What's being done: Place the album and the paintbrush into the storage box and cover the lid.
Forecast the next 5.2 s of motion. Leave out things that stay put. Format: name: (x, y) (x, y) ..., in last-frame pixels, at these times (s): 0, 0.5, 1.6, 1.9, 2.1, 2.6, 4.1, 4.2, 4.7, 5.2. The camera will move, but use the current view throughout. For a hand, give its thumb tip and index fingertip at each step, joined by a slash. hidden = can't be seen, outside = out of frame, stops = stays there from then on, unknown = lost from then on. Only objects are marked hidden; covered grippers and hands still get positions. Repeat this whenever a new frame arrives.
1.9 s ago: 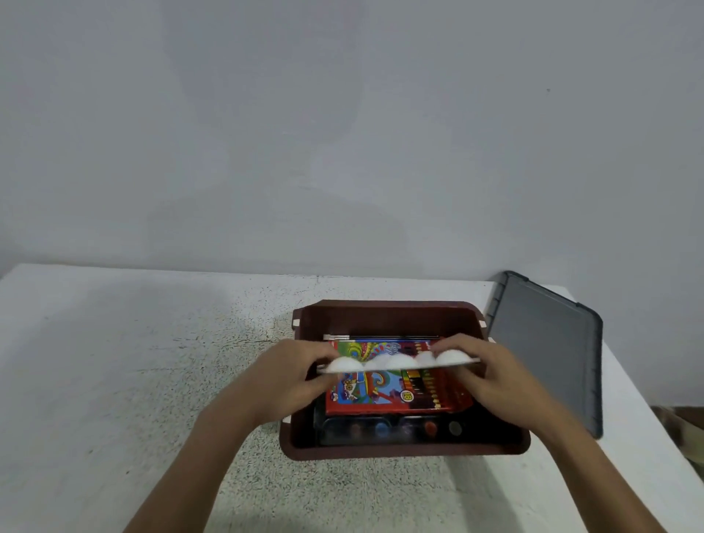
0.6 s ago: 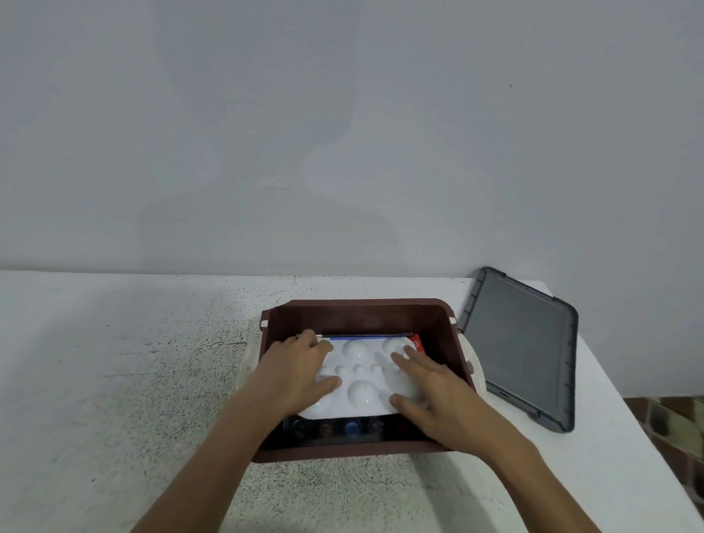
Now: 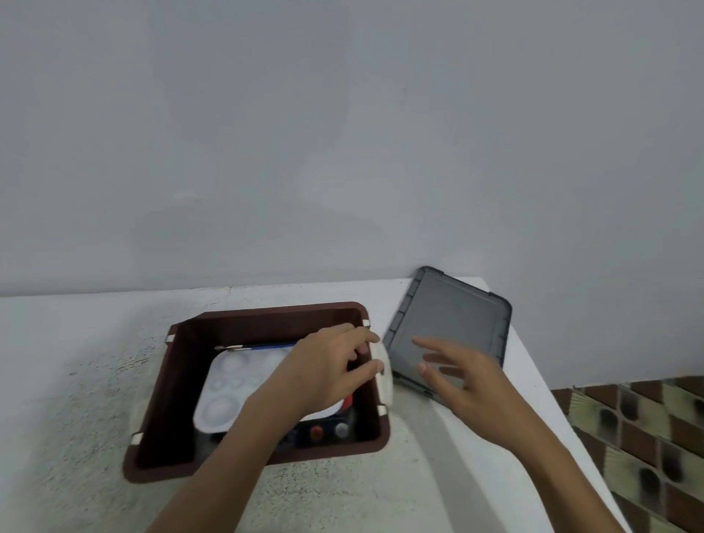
gray plastic lid: (451, 330) (451, 330) (492, 311) (476, 298) (437, 298) (295, 306) (263, 341) (269, 349) (284, 368) (283, 378)
left hand: (383, 360)/(381, 336) (450, 337)/(436, 315) (434, 292)/(429, 284) (402, 281)/(400, 281) (349, 269)/(353, 265) (187, 286)/(215, 288) (139, 313)/(142, 295) (150, 316)/(149, 300) (176, 337)/(180, 322) (186, 352)/(179, 309)
right hand: (418, 365)/(407, 338) (498, 366)/(493, 344) (546, 336)/(560, 327) (549, 311)/(538, 304) (550, 297)/(546, 296) (400, 304)/(383, 302) (360, 312)/(355, 288) (359, 312)/(357, 291) (371, 344)/(367, 317) (370, 356)/(366, 331)

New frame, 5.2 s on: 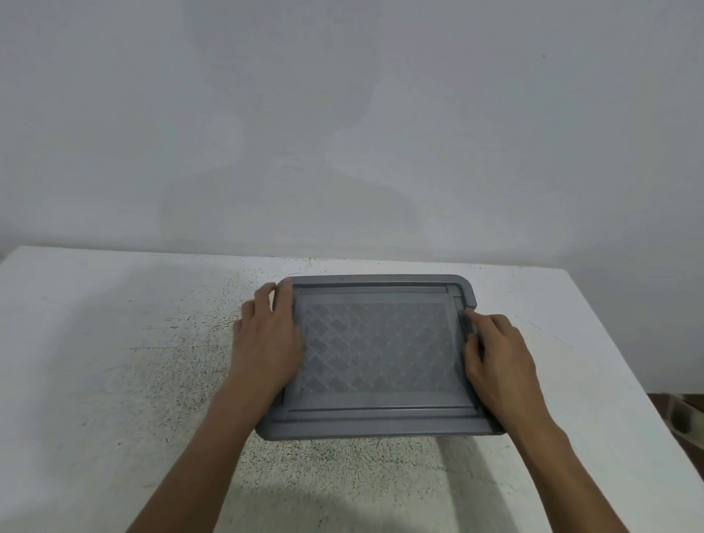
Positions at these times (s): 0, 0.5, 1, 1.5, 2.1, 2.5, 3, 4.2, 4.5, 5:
left hand: (292, 319)/(284, 276) (403, 318)/(390, 270) (413, 322)/(398, 274) (414, 322)/(399, 275) (414, 322)/(399, 274) (388, 323)/(380, 272) (349, 326)/(332, 274) (260, 338)/(282, 335) (264, 336)/(282, 337) (290, 332)/(284, 326)
right hand: (475, 339)/(468, 314) (470, 334)/(468, 311) (461, 331)/(489, 317) (450, 339)/(480, 307) (475, 328)/(480, 310) (471, 329)/(479, 302) (434, 305)/(450, 280) (332, 313)/(339, 272) stops

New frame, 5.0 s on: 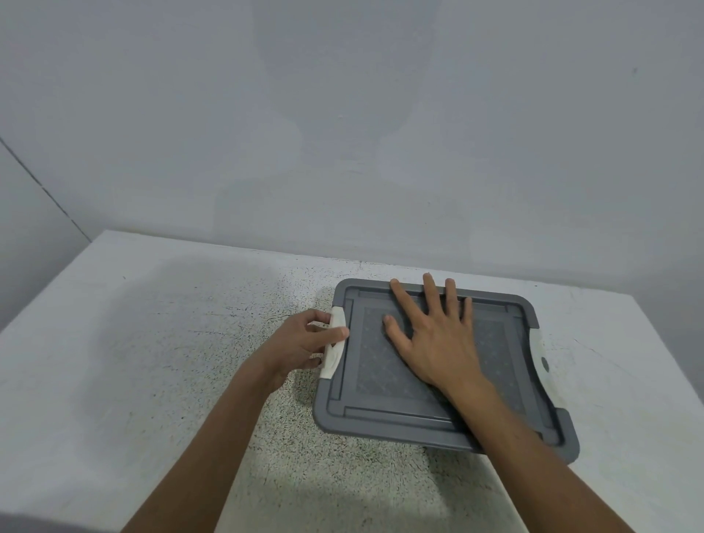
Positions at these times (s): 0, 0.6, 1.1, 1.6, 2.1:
gray plastic lid: (439, 363) (439, 361) (436, 359) (430, 307) (425, 257)
left hand: (347, 330)/(340, 324) (349, 333)/(340, 300) (420, 403)/(385, 327) (407, 329)/(384, 283) (398, 270)/(384, 242)
right hand: (389, 317)/(398, 277) (402, 329)/(407, 294) (440, 395)/(450, 352) (438, 325)/(446, 302) (440, 267)/(446, 256)

